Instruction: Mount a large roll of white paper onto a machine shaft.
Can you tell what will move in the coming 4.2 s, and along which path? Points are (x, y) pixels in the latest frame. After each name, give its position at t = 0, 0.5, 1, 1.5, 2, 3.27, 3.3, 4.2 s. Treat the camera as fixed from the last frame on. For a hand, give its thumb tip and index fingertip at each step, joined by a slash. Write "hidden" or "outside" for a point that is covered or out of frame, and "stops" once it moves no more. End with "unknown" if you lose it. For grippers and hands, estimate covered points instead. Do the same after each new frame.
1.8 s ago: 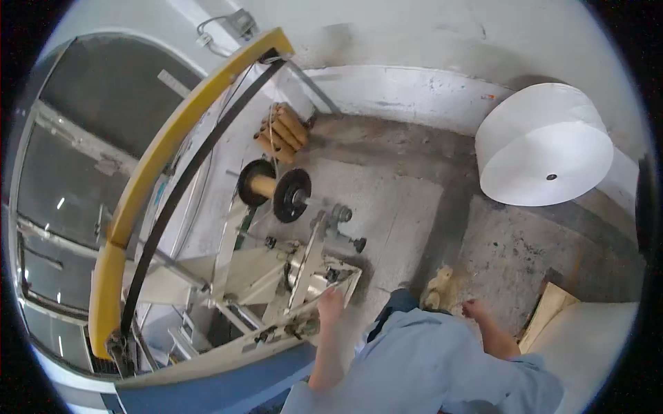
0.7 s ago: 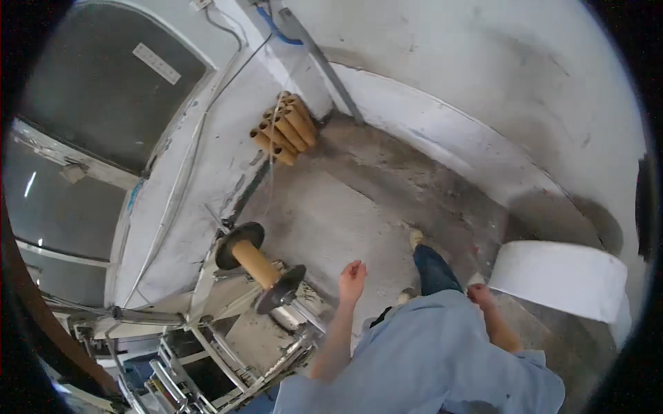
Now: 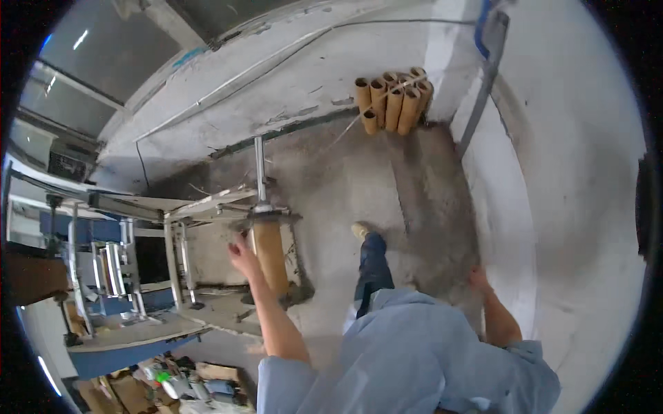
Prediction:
small metal wrench: hidden hidden hidden (321, 9) (299, 19) (243, 204) (243, 205) (246, 209)
left hand: (235, 235)/(236, 239) (242, 234)/(248, 238) (319, 260)/(314, 260) (256, 232)/(256, 238) (267, 227)/(263, 236) (269, 219)/(255, 231) (269, 219)/(254, 231) (265, 223)/(257, 228)
right hand: (472, 271)/(470, 274) (406, 171)/(409, 175) (331, 25)/(332, 24) (330, 4)/(327, 3) (308, 21)/(305, 20) (251, 190)/(244, 195) stops

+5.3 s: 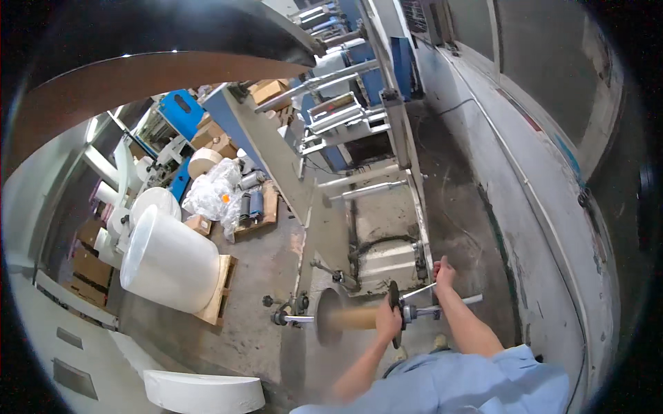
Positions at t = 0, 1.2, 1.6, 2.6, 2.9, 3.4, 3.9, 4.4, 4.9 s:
black flange disc: (395, 313) (408, 300) (410, 303) (399, 309) (399, 309) (401, 307) (406, 302) (407, 303) (407, 312)
small metal wrench: (418, 291) (408, 278) (396, 281) (416, 300) (410, 303) (400, 295) (405, 299) (409, 304) (441, 297)
left hand: (397, 306)/(393, 294) (406, 307)/(396, 294) (408, 311)/(399, 297) (401, 307)/(394, 293) (402, 309)/(394, 295) (402, 307)/(395, 294) (407, 307)/(400, 293) (408, 310)/(402, 297) (369, 318)/(362, 311)
right hand: (446, 252)/(436, 262) (409, 290)/(410, 282) (407, 287)/(405, 284) (424, 296)/(425, 296) (420, 300)/(422, 300) (404, 298)/(410, 292) (413, 306)/(417, 304) (426, 309)/(428, 307) (448, 306)/(453, 307)

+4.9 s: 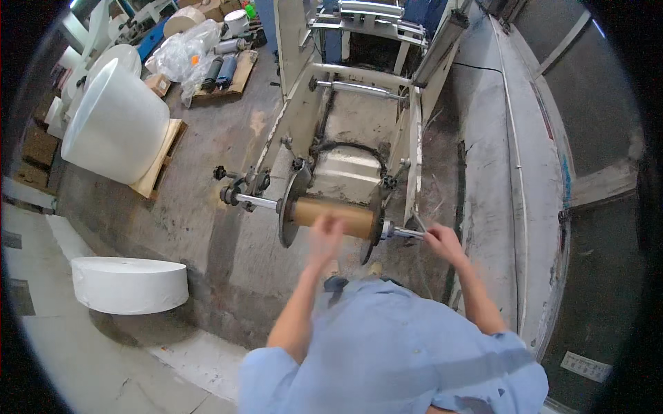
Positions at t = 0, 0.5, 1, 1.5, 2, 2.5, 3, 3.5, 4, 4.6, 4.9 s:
black flange disc: (374, 226) (374, 226) (374, 226) (372, 234) (353, 225) (357, 215) (353, 214) (358, 215) (375, 226) stops
small metal wrench: (422, 224) (430, 289) (424, 325) (419, 314) (414, 330) (451, 351) (541, 337) (542, 331) hidden hidden hidden
left hand: (342, 222)/(333, 211) (241, 187)/(230, 183) (238, 164)/(234, 167) (382, 218)/(378, 199) (373, 235)/(377, 225) (355, 231)/(360, 218) (354, 215)/(354, 208) (352, 213)/(354, 209) (371, 260)/(366, 247) (263, 217)/(271, 224) (271, 198)/(279, 202)
right hand: (425, 236)/(428, 239) (434, 297)/(434, 302) (424, 333)/(427, 343) (417, 325)/(415, 330) (411, 336)/(407, 338) (441, 357)/(438, 356) (533, 345)/(536, 341) (537, 341)/(540, 340) (429, 316)/(430, 310) (407, 262)/(404, 264) (408, 227)/(397, 230)

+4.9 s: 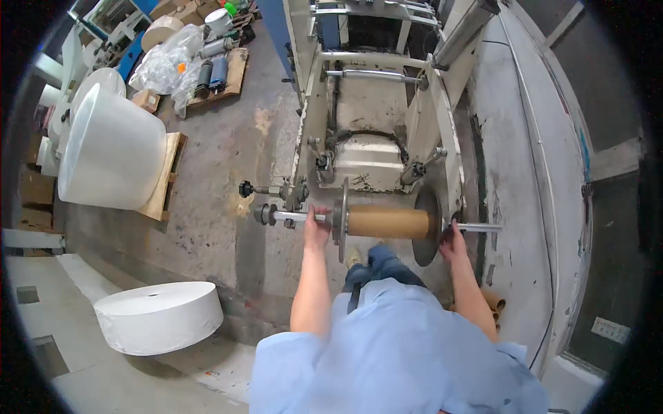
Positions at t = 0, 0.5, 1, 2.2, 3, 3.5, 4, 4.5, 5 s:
brown cardboard core: (387, 223) (388, 221) (388, 218) (416, 223) (392, 225) (381, 225) (386, 223) (432, 222) (423, 231)
black flange disc: (428, 225) (428, 225) (424, 224) (443, 225) (469, 226) (454, 221) (453, 221) (493, 227) (530, 247)
steel shaft with fixed flange: (378, 221) (376, 227) (374, 231) (397, 222) (408, 220) (382, 228) (384, 227) (409, 229) (403, 237)
left hand: (310, 206)/(319, 209) (306, 208)/(315, 215) (307, 224)/(311, 232) (436, 232)/(428, 229) (424, 237)/(423, 221) (405, 213)/(399, 222) (406, 213)/(402, 222) (431, 219)/(427, 234) (429, 226)/(419, 238)
right hand: (455, 220)/(443, 223) (446, 216)/(438, 218) (446, 232)/(436, 233) (423, 248)/(415, 242) (436, 259)/(442, 245) (431, 251)/(438, 251) (435, 244)/(441, 244) (482, 236)/(484, 247) (534, 256)/(536, 268)

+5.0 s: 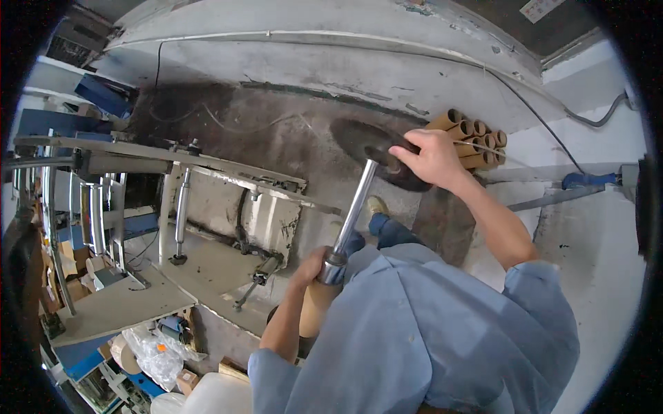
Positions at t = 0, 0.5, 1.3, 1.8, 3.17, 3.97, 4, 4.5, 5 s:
brown cardboard core: (317, 305) (307, 304) hidden hidden (326, 264) (330, 263) (332, 257) (400, 78) (424, 211)
black flange disc: (380, 155) (439, 179) (401, 184) (399, 169) stops
steel shaft with fixed flange: (331, 273) (319, 267) (244, 315) (293, 332) (320, 293) (320, 293) (318, 298) (318, 284) (307, 281)
left hand: (325, 248)/(337, 254) (312, 241)/(325, 248) (250, 286)/(256, 289) (256, 274)/(258, 276) (301, 290)/(307, 297) (301, 293)/(313, 295) (301, 294)/(313, 296) (300, 294)/(311, 295) (288, 293)/(297, 299)
right hand: (396, 150)/(415, 146) (450, 176)/(460, 181) (407, 185)/(411, 189) (413, 183)/(410, 185) (331, 252)/(329, 241) (333, 241)/(338, 224) (334, 239)/(340, 221) (426, 57)/(444, 49) (431, 209)/(441, 212)

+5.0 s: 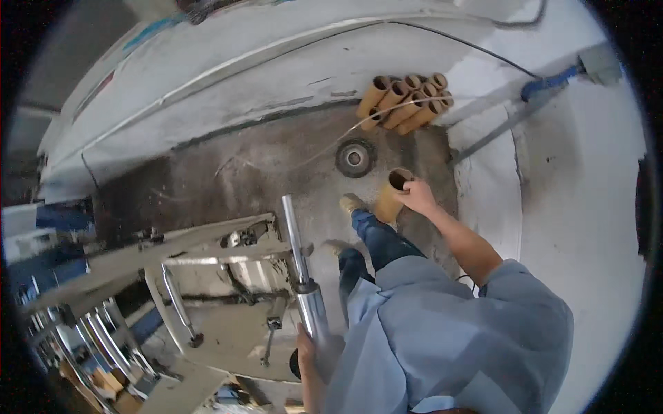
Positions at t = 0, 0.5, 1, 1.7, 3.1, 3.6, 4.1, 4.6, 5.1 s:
brown cardboard core: (393, 197) (414, 177) (365, 118) (382, 115) (378, 114) (378, 114) hidden hidden hidden
steel shaft with fixed flange: (313, 313) (289, 337) (287, 347) (292, 350) (301, 336) (312, 311) (325, 324) stops
left hand: (301, 332)/(312, 333) (308, 322)/(290, 322) (311, 332)/(289, 322) (321, 329)/(297, 326) (323, 318)/(300, 320) (320, 296)/(294, 306) (417, 334)/(406, 335) (410, 371)/(405, 371) (439, 372)/(444, 366)
right hand: (397, 194)/(408, 192) (420, 166)/(426, 170) (378, 120)/(382, 119) (387, 118)/(390, 115) (397, 181)/(398, 177) (384, 203)/(382, 197) (398, 302)/(390, 297) (267, 412)/(255, 406) (225, 365)/(212, 368)

